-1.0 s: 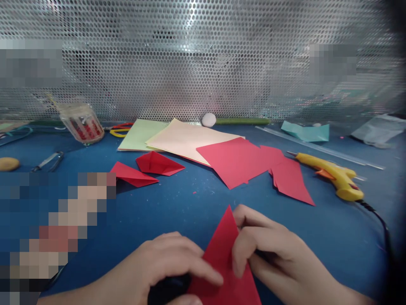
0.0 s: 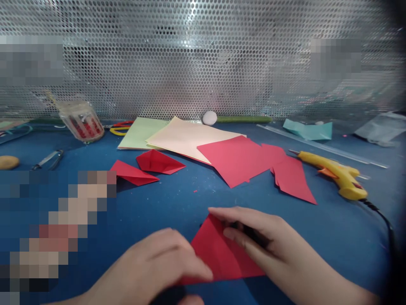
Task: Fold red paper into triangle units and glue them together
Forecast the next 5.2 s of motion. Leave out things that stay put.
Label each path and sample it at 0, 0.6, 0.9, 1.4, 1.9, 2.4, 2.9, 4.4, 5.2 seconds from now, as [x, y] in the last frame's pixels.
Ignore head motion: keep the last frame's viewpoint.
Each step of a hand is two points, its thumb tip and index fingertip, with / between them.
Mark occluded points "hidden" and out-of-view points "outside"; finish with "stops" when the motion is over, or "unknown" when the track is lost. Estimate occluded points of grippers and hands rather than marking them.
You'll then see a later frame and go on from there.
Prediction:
red paper folded into a triangle: [217, 254] [210, 265] [212, 266] [210, 270] [209, 271] [206, 271] [209, 265] [205, 263] [207, 257]
right hand: [226, 226]/[204, 212] [222, 244]/[206, 229] [224, 239]/[217, 236] [223, 246]/[212, 245] [223, 246]/[224, 256] [223, 245]/[205, 264] [226, 237]/[200, 226] [229, 258]/[210, 267] [260, 290]/[215, 279]

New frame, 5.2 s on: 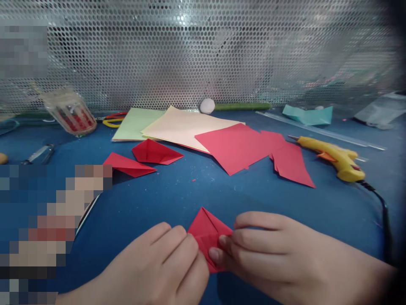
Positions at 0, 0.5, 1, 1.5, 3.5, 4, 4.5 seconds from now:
left hand: [198, 261]/[199, 259] [194, 266]/[205, 267] [188, 266]/[199, 262] unknown
right hand: [260, 272]/[214, 263] [232, 279]/[228, 282] [231, 252]/[219, 259] [236, 245]/[224, 255] [238, 245]/[225, 258] [239, 242]/[223, 252] [235, 238]/[223, 248]

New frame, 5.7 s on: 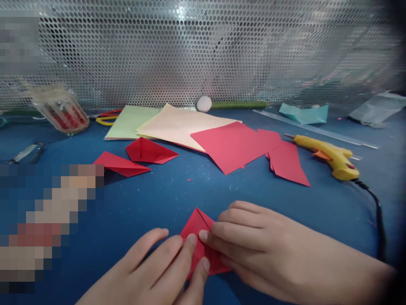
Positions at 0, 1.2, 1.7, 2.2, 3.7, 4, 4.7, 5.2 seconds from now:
red paper folded into a triangle: [200, 245] [209, 240] [196, 222] [198, 220] [195, 222] stops
yellow hot glue gun: [330, 155] [327, 153] [341, 128] [366, 85] [250, 210] [254, 215] [243, 212] [247, 209]
left hand: [189, 281]/[202, 268] [160, 243]/[200, 232] [163, 231]/[185, 205] [158, 231]/[170, 232] [163, 239]/[185, 220] [165, 238]/[184, 210] stops
right hand: [219, 250]/[212, 257] [333, 127]/[333, 123] unknown

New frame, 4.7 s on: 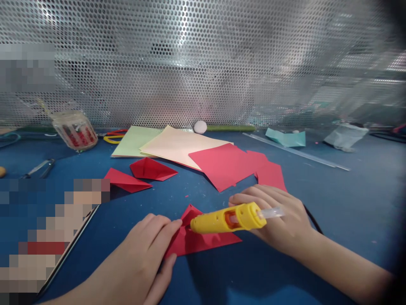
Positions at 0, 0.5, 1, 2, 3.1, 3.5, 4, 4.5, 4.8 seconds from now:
yellow hot glue gun: [230, 219] [233, 218] [241, 209] [245, 217] [233, 223] [233, 220] [236, 221] [246, 221] [253, 213]
left hand: [166, 249]/[186, 225] [168, 248]/[186, 225] [166, 249]/[186, 223] [167, 251]/[186, 224] [166, 250]/[187, 223] [171, 250]/[187, 221] [166, 249]/[186, 224] [181, 250]/[190, 213] [166, 250]/[185, 224]
right hand: [237, 214]/[229, 202] [236, 212]/[233, 201] [242, 203]/[245, 197] [249, 203]/[248, 201] [237, 208]/[232, 205] [237, 204]/[232, 202] [238, 205]/[232, 202] [248, 205]/[237, 198] [254, 196]/[246, 195]

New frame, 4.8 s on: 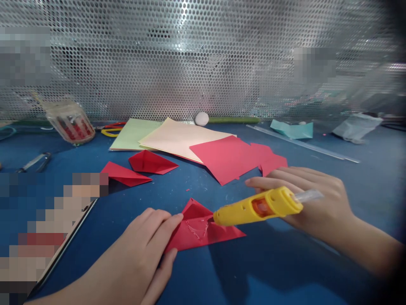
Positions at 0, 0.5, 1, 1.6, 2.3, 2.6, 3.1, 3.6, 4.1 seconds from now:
yellow hot glue gun: [258, 208] [252, 209] [242, 215] [245, 215] [245, 212] [242, 211] [241, 213] [257, 220] [257, 213]
right hand: [260, 189]/[250, 188] [251, 194]/[245, 191] [248, 198]/[239, 190] [248, 194]/[242, 193] [246, 196]/[241, 194] [247, 198]/[235, 193] [247, 194]/[237, 193] [252, 190]/[248, 197] [243, 188]/[244, 197]

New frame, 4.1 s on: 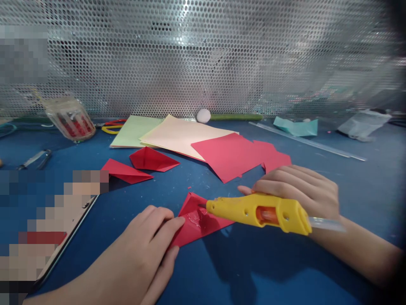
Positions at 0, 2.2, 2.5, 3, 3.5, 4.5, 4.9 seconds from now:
red paper folded into a triangle: [197, 221] [203, 226] [205, 227] [203, 225] stops
yellow hot glue gun: [261, 212] [314, 166] [319, 166] stops
left hand: [166, 243]/[186, 219] [166, 243]/[191, 232] [165, 246]/[190, 239] [165, 252]/[198, 246] [159, 256]/[202, 241] [179, 253]/[208, 244] [189, 263]/[207, 241]
right hand: [246, 186]/[247, 195] [289, 151]/[322, 163] [225, 216]/[209, 203] [231, 235]/[204, 230] [235, 237]/[207, 231] [227, 243]/[206, 242] [227, 248]/[207, 249]

